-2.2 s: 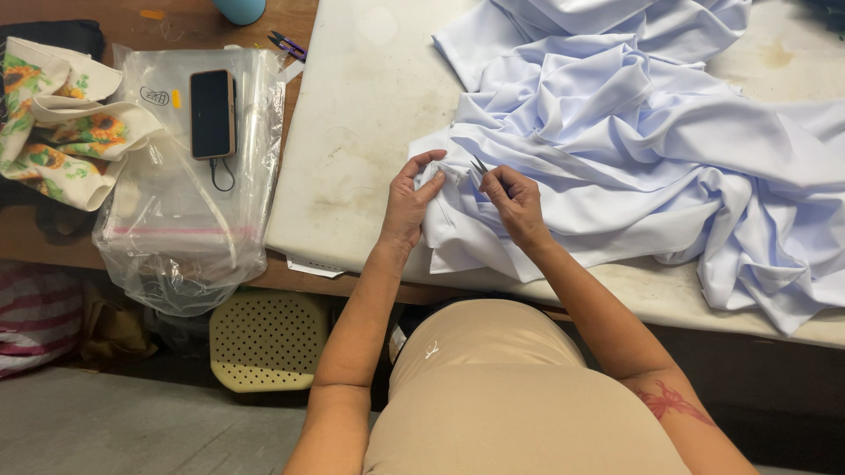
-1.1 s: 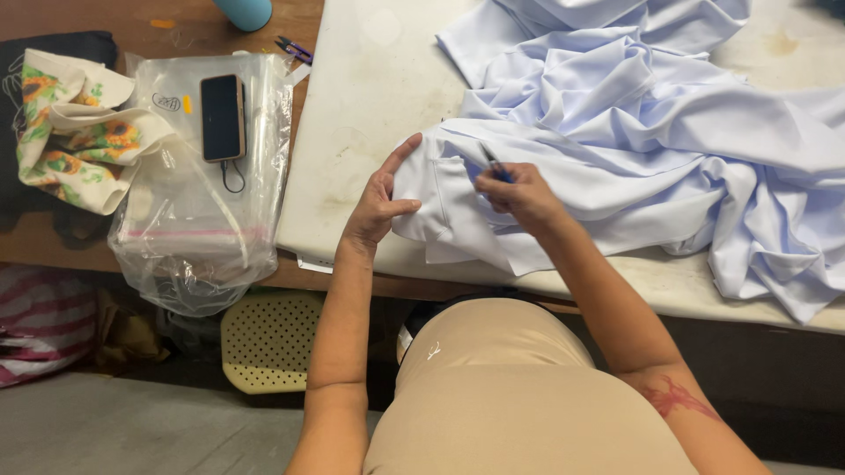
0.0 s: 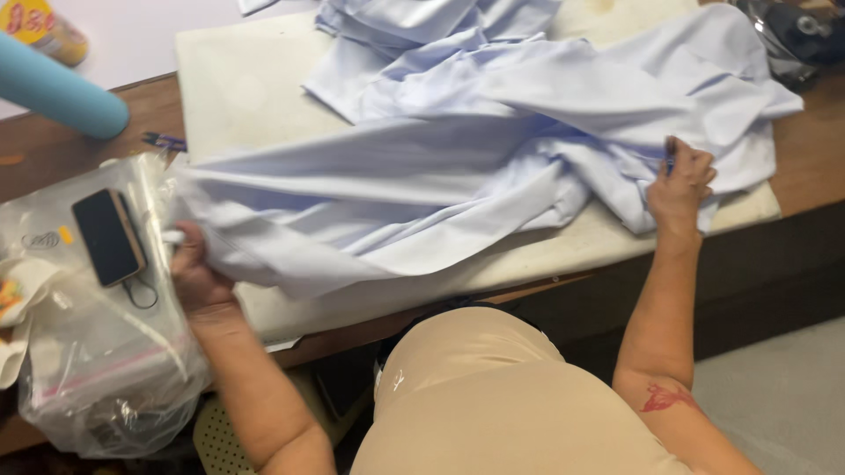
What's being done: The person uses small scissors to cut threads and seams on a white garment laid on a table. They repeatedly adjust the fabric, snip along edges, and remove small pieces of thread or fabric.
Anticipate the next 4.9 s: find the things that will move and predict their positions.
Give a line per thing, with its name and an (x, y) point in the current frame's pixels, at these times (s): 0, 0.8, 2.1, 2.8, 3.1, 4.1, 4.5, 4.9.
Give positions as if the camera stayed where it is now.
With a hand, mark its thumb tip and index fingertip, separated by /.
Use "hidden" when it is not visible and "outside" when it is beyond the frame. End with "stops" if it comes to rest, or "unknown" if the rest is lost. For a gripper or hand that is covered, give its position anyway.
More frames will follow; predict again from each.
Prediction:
white garment with patch pocket: (508, 165) (416, 35) (458, 130) (456, 142) stops
small blue thread snips: (671, 158) hidden (543, 168) (505, 171) (492, 199) (467, 130) (476, 135) (486, 130)
left hand: (196, 225)/(214, 200) outside (412, 224)/(414, 200) (456, 182)/(453, 187) (431, 181)/(431, 187) (439, 155)/(440, 152) (430, 145)/(433, 140) (441, 148)/(442, 145)
right hand: (662, 167)/(671, 141) (682, 112)/(681, 81) (537, 164)/(525, 152) (506, 173)/(505, 174) (487, 207)/(489, 205) (467, 130)/(468, 137) (472, 135)/(473, 138) (477, 130)/(478, 131)

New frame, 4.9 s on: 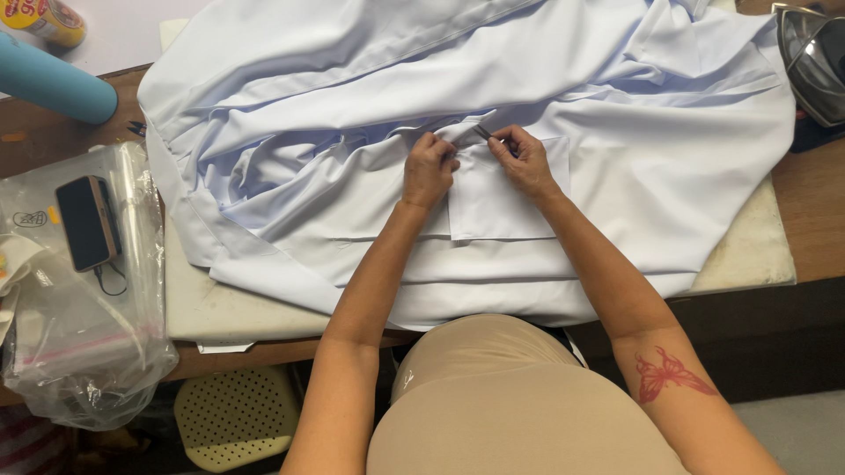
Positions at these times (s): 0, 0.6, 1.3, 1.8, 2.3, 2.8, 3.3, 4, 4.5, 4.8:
small blue thread snips: (496, 140) (479, 161) (489, 152) (481, 165) (480, 159) (470, 141) (482, 156) (464, 163) (489, 139) (473, 151)
left hand: (450, 154)/(450, 151) (435, 138)/(433, 140) (466, 162)/(457, 157) (449, 155)/(445, 149) (447, 158)/(442, 150) (450, 160)/(446, 155) (458, 158)/(453, 157) (444, 150)/(442, 155) (369, 215)/(367, 221) (414, 173)/(406, 165)
right hand: (487, 140)/(488, 140) (472, 167)/(478, 159) (479, 156)/(484, 152) (476, 174)/(480, 162) (472, 162)/(476, 162) (459, 146)/(466, 152) (478, 159)/(488, 161) (459, 165)/(472, 169) (487, 141)/(489, 155) (462, 151)/(474, 152)

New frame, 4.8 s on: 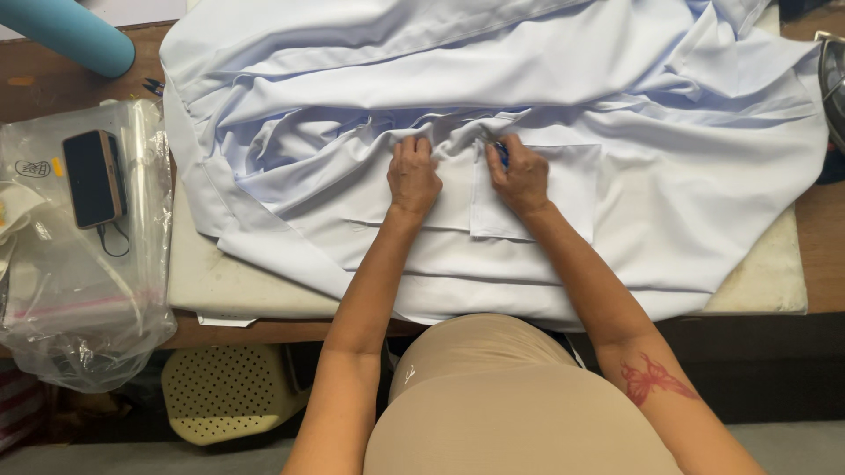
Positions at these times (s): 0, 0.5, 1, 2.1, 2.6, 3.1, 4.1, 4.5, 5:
white garment with patch pocket: (486, 158) (481, 157) (483, 153) (471, 152) stops
small blue thread snips: (499, 148) (519, 138) (533, 128) (525, 186) (500, 216) (519, 201) (508, 214) (511, 214) (516, 199)
left hand: (436, 164)/(429, 155) (249, 202)/(256, 199) (391, 193)/(392, 167) (456, 219)/(459, 216) (364, 249)/(365, 241) (492, 208)/(487, 191) (484, 202)/(469, 180) (483, 203)/(471, 180) (474, 195)/(469, 179)
right hand: (489, 146)/(500, 149) (513, 136)/(516, 144) (530, 126)/(531, 131) (517, 192)/(523, 189) (502, 222)/(498, 212) (508, 208)/(506, 208) (499, 214)/(515, 220) (500, 212)/(513, 219) (506, 200)/(518, 204)

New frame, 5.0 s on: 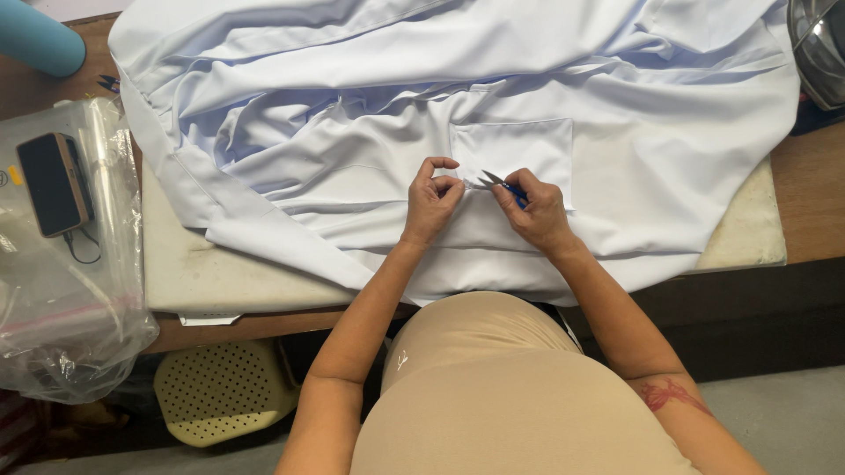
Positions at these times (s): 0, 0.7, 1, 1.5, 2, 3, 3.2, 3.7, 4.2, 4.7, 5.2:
small blue thread snips: (504, 186) (492, 193) (494, 190) (490, 188) (501, 183) (493, 193) (489, 191) (505, 174) (506, 158) (491, 180) (506, 156)
left hand: (462, 185)/(456, 168) (466, 183)/(470, 174) (463, 182)/(461, 169) (464, 182)/(458, 169) (459, 182)/(455, 171) (467, 187)/(467, 172) (470, 188)/(469, 174) (471, 187)/(466, 174) (470, 187)/(465, 181) (471, 192)/(467, 182) (465, 191)/(450, 175)
right hand: (494, 188)/(507, 192) (481, 196)/(496, 196) (483, 192)/(499, 195) (481, 192)/(496, 191) (490, 180)/(501, 186) (483, 194)/(501, 202) (477, 192)/(495, 200) (490, 182)/(503, 169) (494, 168)/(510, 162) (479, 185)/(482, 179) (489, 168)/(505, 169)

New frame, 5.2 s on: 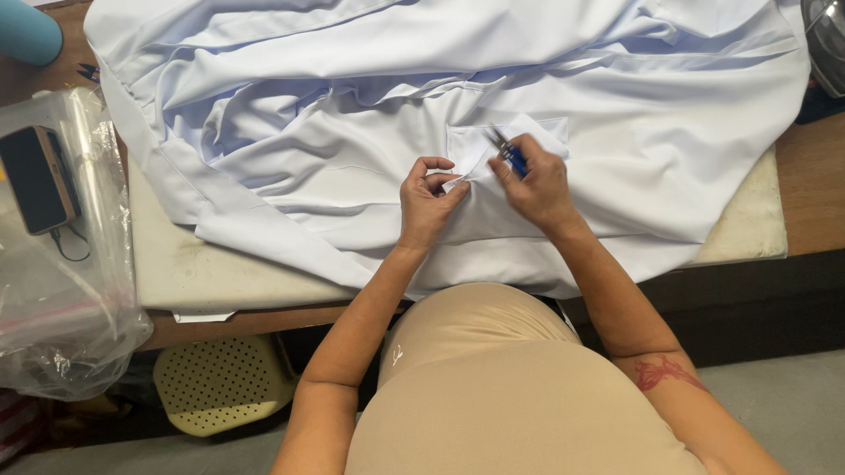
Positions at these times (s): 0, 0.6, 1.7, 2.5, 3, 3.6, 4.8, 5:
white garment with patch pocket: (449, 133) (450, 138) (447, 134) (447, 132) (451, 132) (450, 133) (470, 135) (470, 135)
small blue thread snips: (508, 149) (497, 187) (496, 210) (494, 205) (499, 198) (483, 195) (486, 166) (433, 191)
left hand: (467, 186)/(451, 169) (470, 195)/(451, 164) (458, 201)/(460, 196) (457, 196)/(461, 190) (461, 192)/(460, 186) (460, 194)/(458, 185) (391, 169)/(391, 173) (394, 168)/(393, 174)
right hand: (491, 162)/(507, 163) (482, 194)/(496, 183) (482, 208)/(494, 215) (482, 204)/(498, 207) (484, 200)/(497, 201) (469, 196)/(482, 194) (475, 169)/(481, 173) (428, 195)/(441, 193)

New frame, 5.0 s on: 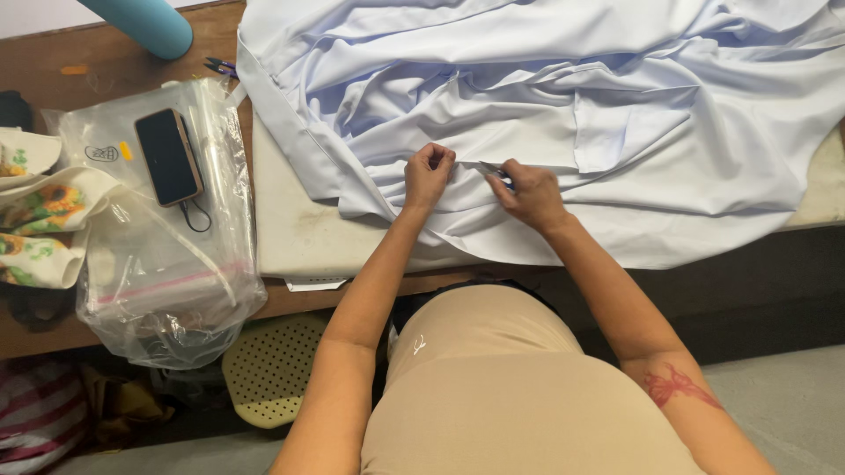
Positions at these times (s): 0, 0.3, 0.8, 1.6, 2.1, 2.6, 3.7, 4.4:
small blue thread snips: (498, 173) (475, 168) (476, 167) (525, 127) (557, 131) (564, 139) (537, 159) (528, 185)
left hand: (455, 153)/(453, 159) (451, 151)/(449, 157) (451, 153)/(449, 159) (391, 232)/(351, 174) (463, 208)/(475, 196) (502, 180)/(505, 177) (499, 182)/(495, 186) (494, 178)/(492, 182)
right hand: (493, 176)/(506, 175) (469, 173)/(486, 172) (469, 170)/(487, 173) (517, 132)/(536, 132) (552, 132)/(552, 138) (573, 136)/(560, 154) (531, 166)/(538, 164) (523, 190)/(538, 191)

